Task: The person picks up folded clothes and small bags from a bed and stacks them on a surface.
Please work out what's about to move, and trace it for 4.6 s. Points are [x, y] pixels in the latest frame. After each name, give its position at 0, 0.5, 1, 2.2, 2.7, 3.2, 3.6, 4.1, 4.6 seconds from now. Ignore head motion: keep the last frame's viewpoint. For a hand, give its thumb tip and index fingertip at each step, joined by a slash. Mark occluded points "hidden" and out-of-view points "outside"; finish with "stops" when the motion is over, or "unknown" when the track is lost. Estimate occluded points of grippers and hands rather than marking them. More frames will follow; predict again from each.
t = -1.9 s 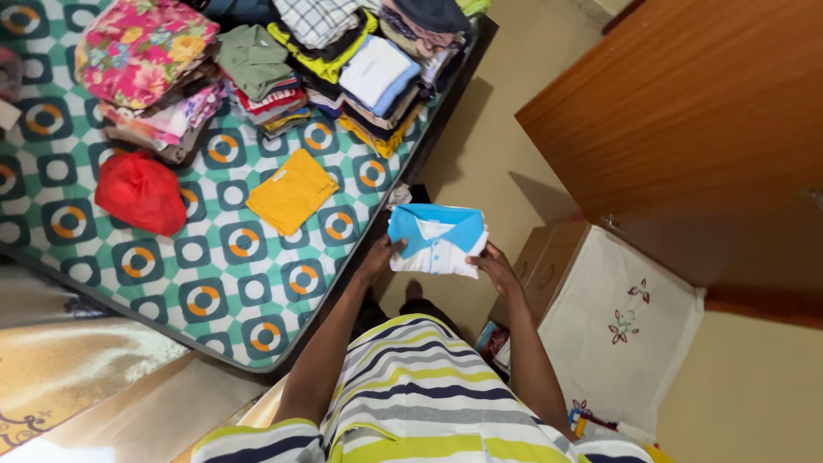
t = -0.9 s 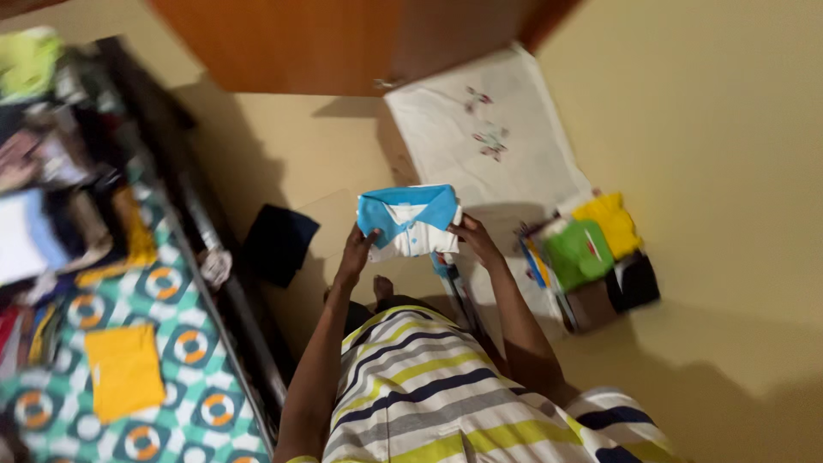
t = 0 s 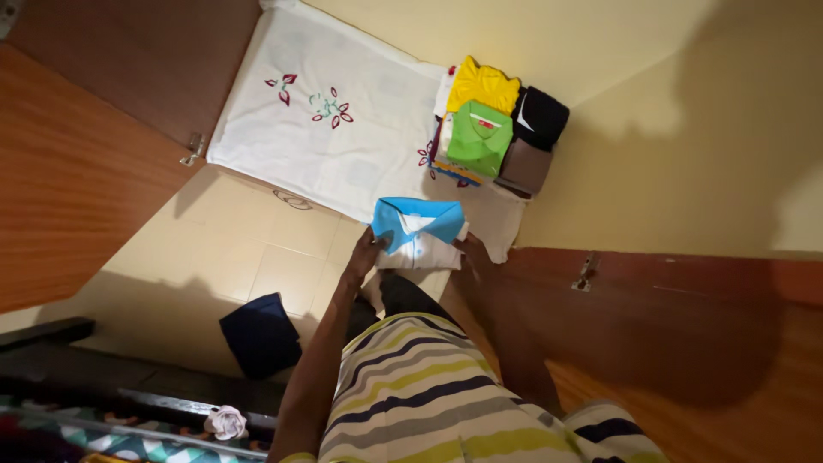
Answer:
folded white polo shirt with blue collar: [419, 234] [449, 214] [486, 155] [480, 136] [477, 134] [474, 142] stops
left hand: [387, 238]/[386, 224] [420, 214]/[417, 202] [459, 149]/[454, 139] [470, 166]/[475, 145] [464, 176]/[468, 159] [410, 176]/[407, 159] [342, 231]/[331, 218] [288, 354]/[270, 352] outside
right hand: [452, 241]/[450, 236] [483, 215]/[477, 209] [519, 154]/[512, 154] [487, 147]/[493, 133] [484, 151]/[486, 131] [436, 158]/[434, 147] [363, 183]/[356, 175] [272, 306]/[265, 298] [226, 446]/[216, 445]

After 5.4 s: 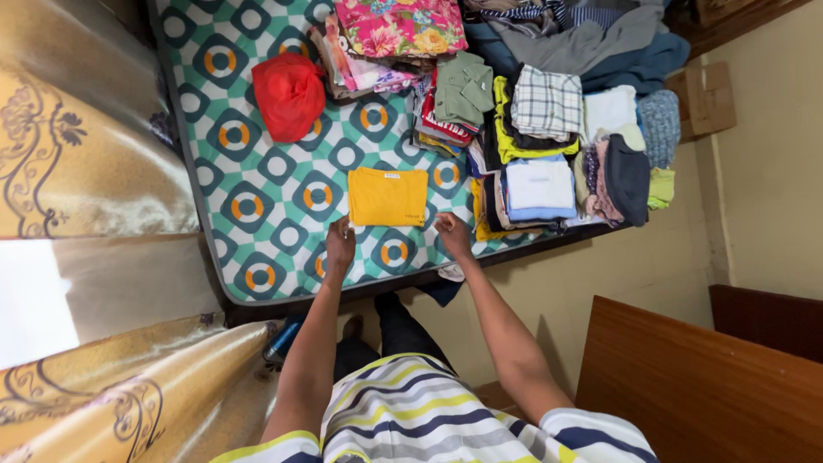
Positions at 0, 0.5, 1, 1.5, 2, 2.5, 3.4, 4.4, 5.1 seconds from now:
folded mustard-yellow T-shirt: [387, 198] [388, 197] [393, 205] [429, 234] [466, 303] [499, 416] outside outside outside
left hand: [353, 226]/[348, 214] [363, 202]/[345, 192] [369, 200]/[365, 192] [400, 223]/[402, 216] [448, 274]/[452, 270] [499, 376]/[500, 375] outside outside outside
right hand: [430, 220]/[433, 213] [414, 195]/[426, 181] [417, 204]/[419, 197] [456, 240]/[456, 230] [486, 329]/[491, 319] [509, 457]/[512, 449] outside outside outside

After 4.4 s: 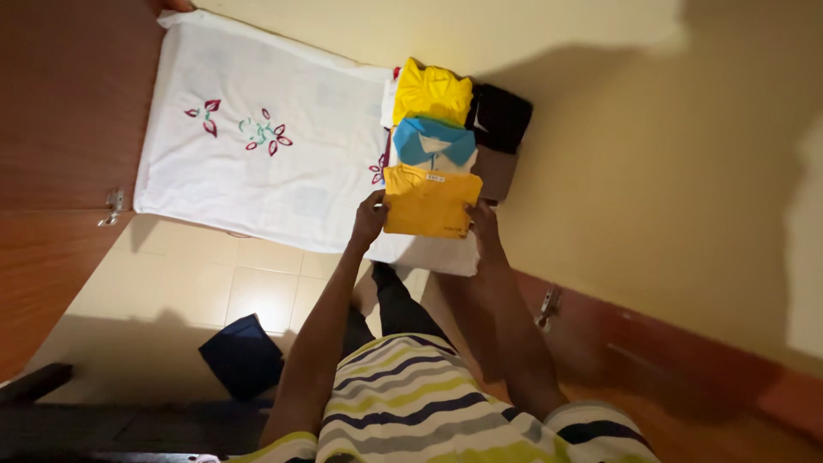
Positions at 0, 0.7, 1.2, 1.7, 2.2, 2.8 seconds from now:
folded mustard-yellow T-shirt: [430, 202] [446, 145] [445, 145] [447, 139] [442, 141] [437, 152]
left hand: [388, 203]/[390, 193] [411, 162]/[403, 138] [408, 167]/[404, 149] [426, 179]/[429, 155] [426, 188]/[429, 165] [367, 205]/[359, 184]
right hand: [466, 203]/[463, 198] [466, 156]/[477, 139] [467, 167]/[470, 149] [464, 168]/[472, 144] [446, 173]/[444, 155] [401, 184]/[394, 172]

